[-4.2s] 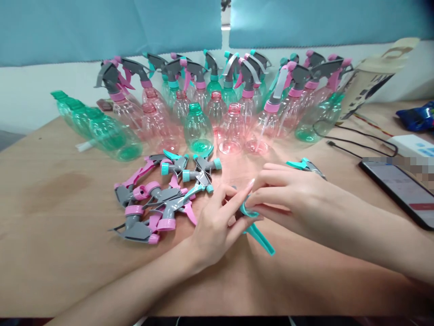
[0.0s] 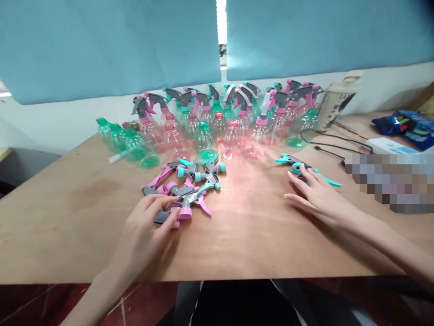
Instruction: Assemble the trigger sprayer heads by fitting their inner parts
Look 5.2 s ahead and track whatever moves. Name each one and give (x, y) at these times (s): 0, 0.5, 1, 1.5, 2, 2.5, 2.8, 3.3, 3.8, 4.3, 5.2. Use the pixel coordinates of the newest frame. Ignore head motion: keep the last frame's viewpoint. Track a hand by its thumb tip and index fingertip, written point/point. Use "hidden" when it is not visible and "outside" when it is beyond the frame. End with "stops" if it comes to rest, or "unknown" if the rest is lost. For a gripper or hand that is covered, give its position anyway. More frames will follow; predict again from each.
teal and grey trigger sprayer head: (214, 168) (214, 168) (213, 169) (237, 176) (252, 194) (250, 187) (253, 191) (242, 184) (243, 187) (246, 188) (246, 189)
white round gasket: hidden hidden hidden (243, 177) (253, 198) (252, 191) (256, 193) (245, 185) (246, 187) (249, 189) (250, 189)
left hand: (177, 209)/(176, 203) (188, 187)/(191, 182) (184, 190)/(184, 175) (230, 193)/(229, 178) (260, 208)/(261, 189) (260, 200)/(258, 181) (256, 197)/(262, 183) (245, 191)/(248, 176) (247, 196)/(251, 177) (248, 194)/(252, 178) (248, 193)/(255, 178)
right hand: (287, 198)/(288, 176) (214, 172)/(214, 172) (218, 173)/(218, 170) (238, 185)/(238, 175) (263, 202)/(259, 193) (252, 199)/(246, 168) (257, 200)/(244, 176) (257, 187)/(253, 175) (256, 201)/(254, 185) (256, 202)/(253, 188) (256, 200)/(249, 191)

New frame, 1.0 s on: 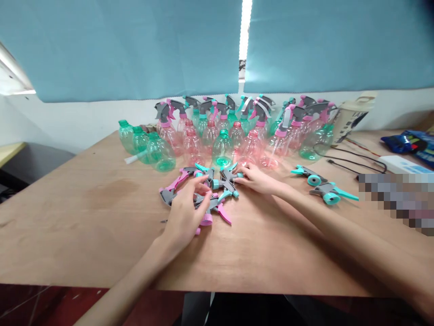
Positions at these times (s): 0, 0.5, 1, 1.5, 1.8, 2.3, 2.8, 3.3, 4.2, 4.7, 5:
teal and grey trigger sprayer head: (229, 175) (259, 183) (274, 202) (272, 195) (275, 199) (262, 191) (263, 194) (267, 196) stops
white round gasket: hidden (267, 184) (277, 206) (276, 199) (279, 201) (266, 192) (267, 194) (272, 196) stops
left hand: (208, 194)/(208, 179) (254, 200)/(254, 184) (284, 216)/(284, 197) (285, 208)/(282, 190) (280, 205)/(286, 191) (266, 198)/(270, 184) (267, 203)/(272, 184) (269, 201)/(274, 186) (270, 200)/(278, 186) stops
right hand: (235, 179)/(234, 176) (263, 192)/(261, 182) (289, 211)/(284, 202) (276, 207)/(266, 176) (280, 208)/(265, 184) (279, 195)/(273, 183) (279, 209)/(277, 193) (280, 210)/(276, 196) (280, 208)/(271, 199) (278, 209)/(272, 199) (276, 212)/(273, 194)

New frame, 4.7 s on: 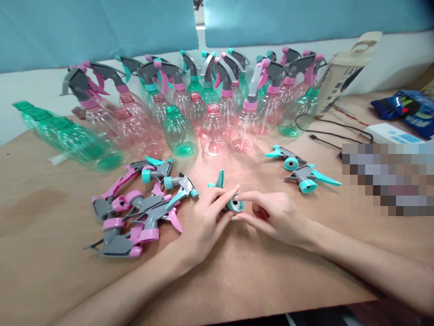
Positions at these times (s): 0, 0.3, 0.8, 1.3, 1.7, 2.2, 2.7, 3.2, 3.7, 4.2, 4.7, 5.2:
teal and grey trigger sprayer head: (231, 201) (230, 201) (231, 202) (234, 204) (236, 205) (238, 207) (236, 206) (233, 201) (231, 200) (229, 198) (223, 196) (224, 196)
white round gasket: (235, 204) (234, 202) (235, 204) (238, 207) (239, 208) (241, 209) (242, 211) (244, 208) (244, 201) (248, 189) stops
left hand: (233, 209)/(243, 189) (233, 208)/(241, 187) (235, 209)/(242, 190) (234, 211)/(244, 194) (235, 213)/(246, 196) (236, 214)/(246, 202) (236, 215)/(247, 206) (236, 211)/(245, 194) (230, 209)/(239, 192) (226, 209)/(238, 193) (226, 207)/(230, 190) (224, 208)/(232, 190)
right hand: (239, 218)/(235, 202) (237, 222)/(235, 196) (237, 224)/(232, 198) (239, 222)/(237, 202) (238, 223)/(238, 201) (239, 225)/(238, 204) (240, 225)/(236, 208) (238, 225)/(243, 216) (241, 202)/(241, 194) (244, 188)/(243, 188) stops

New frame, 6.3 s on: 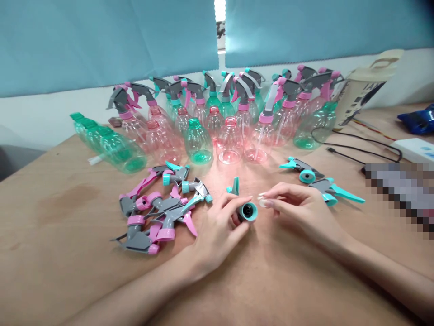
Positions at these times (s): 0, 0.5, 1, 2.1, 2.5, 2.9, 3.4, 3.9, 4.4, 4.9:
teal and grey trigger sprayer head: (245, 209) (246, 210) (245, 209) (251, 213) (249, 215) (248, 213) (250, 212) (249, 211) (254, 212) (262, 220)
white round gasket: (264, 201) (264, 200) (262, 205) (253, 214) (252, 216) (251, 215) (252, 214) (252, 212) (253, 214) (257, 220)
left hand: (246, 222)/(255, 202) (246, 221)/(254, 203) (247, 221)/(254, 204) (251, 222)/(259, 205) (250, 223)/(257, 204) (246, 221)/(257, 200) (247, 218)/(259, 205) (247, 219)/(258, 201) (251, 221)/(262, 208) (254, 228)/(253, 202)
right hand: (263, 204)/(261, 202) (263, 201)/(256, 193) (262, 207)/(258, 201) (268, 205)/(255, 196) (264, 218)/(256, 214) (265, 220)/(254, 212) (258, 219)/(254, 213) (262, 217)/(256, 209) (258, 216)/(254, 212) (250, 238)/(253, 213)

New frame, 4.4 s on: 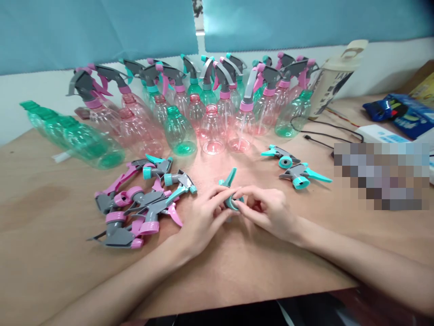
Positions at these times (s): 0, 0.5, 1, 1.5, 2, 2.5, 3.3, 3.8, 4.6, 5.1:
teal and grey trigger sprayer head: (232, 198) (235, 203) (271, 190) (355, 187) hidden hidden hidden (308, 181) stops
teal and grey trigger sprayer head: (182, 181) (182, 181) (182, 181) (182, 181) (182, 181) (182, 181) (182, 181) (173, 185) (201, 210) (214, 194)
white round gasket: (235, 201) (237, 206) (272, 193) (354, 189) hidden hidden hidden hidden hidden hidden
white round gasket: hidden hidden hidden hidden hidden hidden hidden hidden (206, 200) (216, 191)
left hand: (233, 208)/(243, 195) (236, 214)/(233, 190) (231, 205)/(227, 183) (230, 198)/(229, 189) (236, 199)/(235, 192) (237, 201)/(239, 197) (182, 208)/(188, 204) (144, 193)/(152, 185) (205, 214)/(203, 192) (217, 194)/(217, 181)
right hand: (239, 203)/(235, 199) (231, 224)/(235, 200) (267, 203)/(268, 190) (349, 195)/(356, 190) (295, 173)/(300, 166) (277, 175)/(282, 164) (267, 177)/(268, 168) (173, 188)/(171, 181) (207, 215)/(207, 200) (236, 199)/(231, 183)

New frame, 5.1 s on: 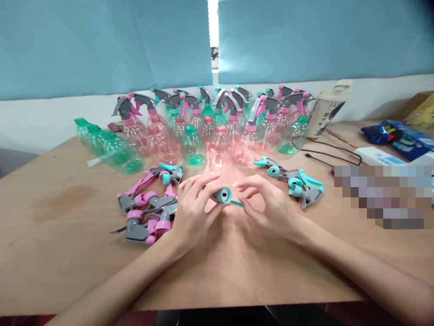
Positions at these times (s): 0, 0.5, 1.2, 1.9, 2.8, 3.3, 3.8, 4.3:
teal and grey trigger sprayer head: (222, 197) (222, 204) (224, 207) (224, 208) (226, 210) (229, 211) (229, 211) (218, 200)
white round gasket: (224, 195) (225, 205) (226, 208) (227, 209) (229, 211) (232, 213) (235, 205) (237, 198)
left hand: (225, 198)/(226, 187) (227, 211)/(229, 199) (226, 214)/(232, 200) (227, 214)/(232, 201) (228, 215)/(235, 205) (232, 218)/(235, 212) (232, 220)/(237, 213) (221, 207)/(225, 195)
right hand: (241, 203)/(237, 188) (230, 223)/(227, 203) (229, 225)/(226, 206) (229, 230)/(227, 204) (233, 222)/(230, 205) (232, 226)/(229, 211) (238, 214)/(234, 217) (246, 198)/(242, 200)

